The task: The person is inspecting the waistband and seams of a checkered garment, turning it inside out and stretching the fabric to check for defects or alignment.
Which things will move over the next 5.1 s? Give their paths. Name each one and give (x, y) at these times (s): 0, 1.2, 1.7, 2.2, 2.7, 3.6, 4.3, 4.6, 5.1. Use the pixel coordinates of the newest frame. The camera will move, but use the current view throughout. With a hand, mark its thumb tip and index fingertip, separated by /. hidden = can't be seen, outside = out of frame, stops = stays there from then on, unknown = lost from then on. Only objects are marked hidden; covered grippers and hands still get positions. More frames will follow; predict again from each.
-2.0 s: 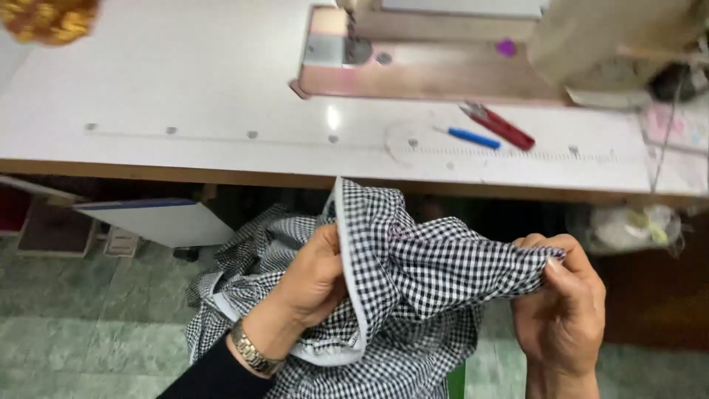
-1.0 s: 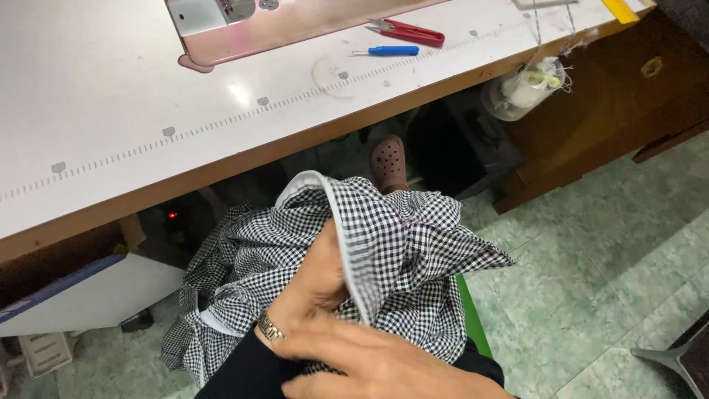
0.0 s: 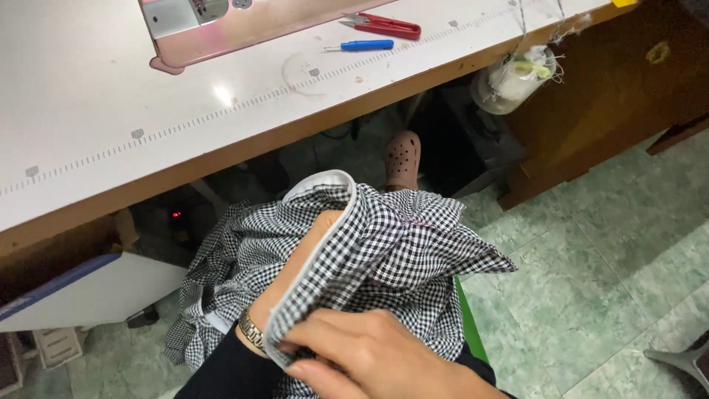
black and white checkered garment: (349, 277) (366, 277) (360, 272) (361, 265) (376, 260) (375, 278) (365, 271) (358, 273) (365, 272)
left hand: (372, 242)/(367, 255) (380, 241)/(379, 215) (370, 234)/(360, 204) (367, 232)/(365, 212) (337, 235)/(340, 229) (385, 238)/(395, 243) (362, 214)/(367, 216) (323, 215)/(327, 215) (376, 241)/(383, 238)
right hand: (295, 366)/(279, 339) (523, 229)/(508, 238) (537, 217)/(524, 224) (423, 257)/(421, 254) (511, 271)/(504, 271) (394, 289)/(396, 269) (369, 308)/(364, 285) (360, 328)/(358, 285) (410, 283)/(408, 262)

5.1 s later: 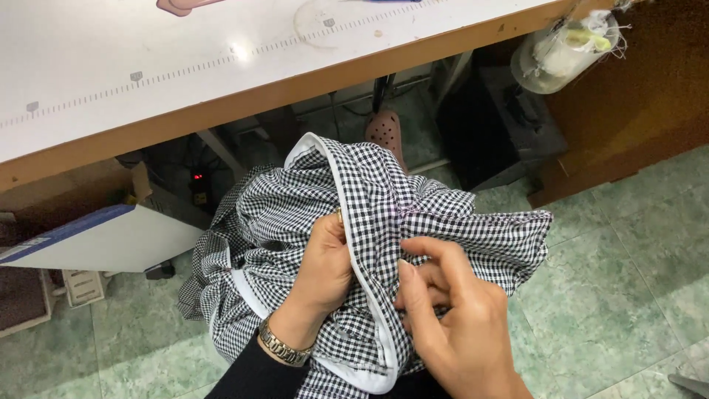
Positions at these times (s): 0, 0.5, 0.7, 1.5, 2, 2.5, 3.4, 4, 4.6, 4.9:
black and white checkered garment: (360, 255) (361, 258) (362, 260) (372, 265) (381, 266) (386, 269) stops
left hand: (375, 222)/(384, 220) (384, 237)/(385, 230) (381, 231)/(389, 217) (390, 239)/(402, 226) (405, 240)/(417, 225) (413, 242)/(425, 230) (411, 240)/(423, 234) (409, 242)/(413, 240) (408, 237)/(422, 220) (403, 236)/(401, 220)
right hand: (404, 272)/(406, 249) (380, 287)/(377, 263) (444, 243)/(433, 221) (434, 246)/(431, 234) (455, 263)/(447, 234) (443, 251)/(454, 253) (439, 244)/(438, 242) (437, 241)/(434, 242) (453, 241)/(467, 258) (462, 246)/(469, 239)

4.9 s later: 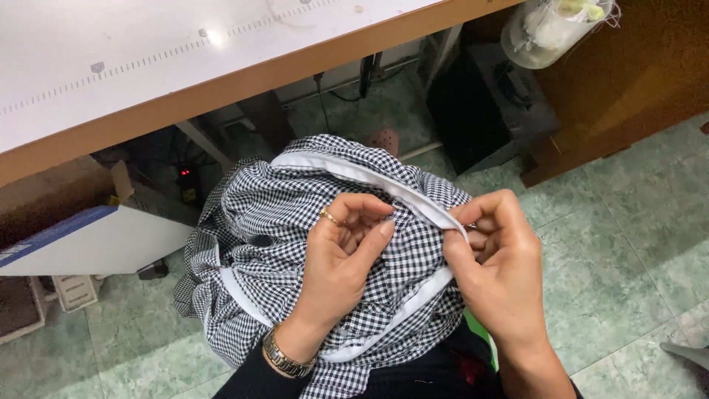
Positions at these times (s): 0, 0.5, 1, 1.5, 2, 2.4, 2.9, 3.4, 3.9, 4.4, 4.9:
black and white checkered garment: (371, 264) (374, 265) (312, 258) (308, 261) (309, 265) (332, 259) (322, 254) (310, 250) (306, 242) (308, 238) (310, 243)
left hand: (390, 225)/(387, 209) (394, 227)/(391, 215) (398, 228)/(392, 220) (400, 233)/(388, 246) (396, 234)/(407, 248) (294, 242)/(300, 225) (262, 316)/(254, 266) (223, 311)/(223, 306) (228, 287)/(221, 272) (187, 284)/(203, 274) (258, 278)/(265, 257)
right hand: (452, 232)/(459, 225) (435, 229)/(430, 208) (426, 217)/(405, 176) (406, 235)/(394, 227) (416, 242)/(442, 221) (455, 187)/(458, 179) (456, 185)/(463, 179) (469, 169)/(468, 173) (467, 169)/(467, 173) (480, 166)/(473, 171) (462, 155)/(462, 161)

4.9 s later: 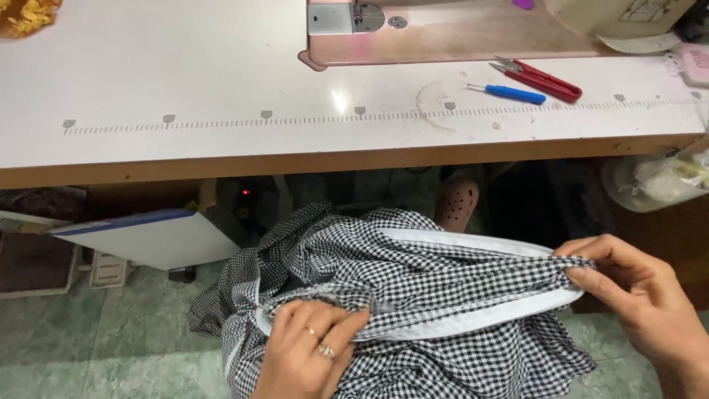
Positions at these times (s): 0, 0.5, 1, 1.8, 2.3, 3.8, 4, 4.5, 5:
black and white checkered garment: (399, 310) (390, 341) (388, 338) (385, 329) (382, 330) (379, 349) (379, 345) (385, 343) (570, 335)
left hand: (347, 331)/(364, 313) outside (300, 345)/(297, 335) (293, 354)/(296, 366) (293, 346)/(299, 350) (232, 361)/(272, 356) (244, 363)/(279, 357) (244, 347)/(284, 343) (472, 201)/(377, 145)
right hand: (570, 271)/(568, 277) (574, 275)/(574, 271) (579, 273)/(576, 263) (576, 266)/(573, 261) (577, 270)/(572, 259) (571, 339)/(561, 340) (567, 367)/(554, 362) (576, 331)/(562, 326) unknown

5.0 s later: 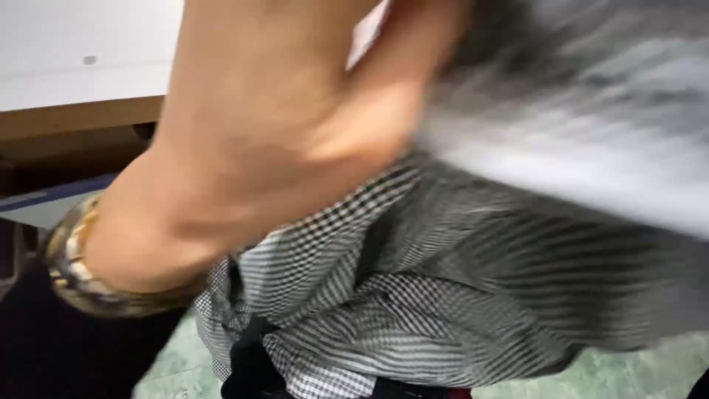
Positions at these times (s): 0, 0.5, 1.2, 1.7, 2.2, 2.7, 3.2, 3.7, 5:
black and white checkered garment: (465, 233) (372, 252) (385, 247) (373, 245) (389, 242) (389, 243) (383, 245) (388, 257) (369, 255)
left hand: (377, 123)/(294, 79) (253, 227)/(299, 228) (261, 227)/(292, 214) (467, 291)/(466, 284) (505, 283)/(504, 278) (513, 290)/(514, 294) (519, 301)/(516, 299) (410, 257)/(407, 235) (264, 239)/(276, 219)

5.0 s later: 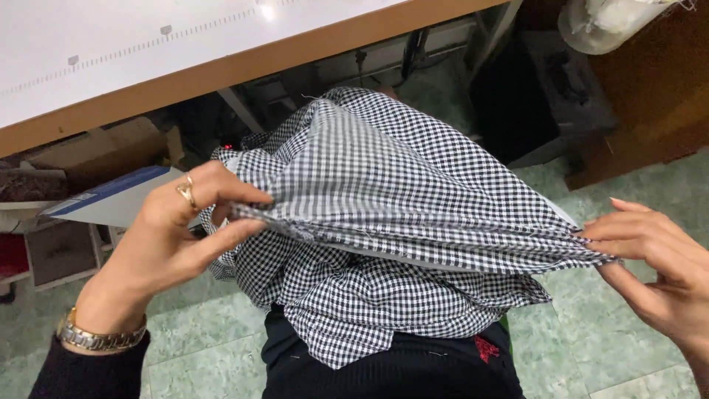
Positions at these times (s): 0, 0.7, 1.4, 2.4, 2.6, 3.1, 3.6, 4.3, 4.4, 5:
left hand: (259, 223)/(267, 202) (259, 229)/(260, 225) (255, 210)/(267, 197) (258, 201)/(268, 199) (266, 183)/(273, 178) (259, 161)/(268, 155) (262, 160)/(266, 153) (229, 187)/(216, 146) (219, 191)/(207, 152) (257, 216)/(246, 193)
right hand: (596, 257)/(590, 249) (590, 253)/(589, 250) (588, 252)/(585, 241) (592, 237)/(586, 229) (589, 229)/(580, 221) (583, 231)/(577, 229) (583, 238)/(581, 238) (586, 228)/(585, 233) (585, 227)/(584, 232) (589, 219)/(589, 217)

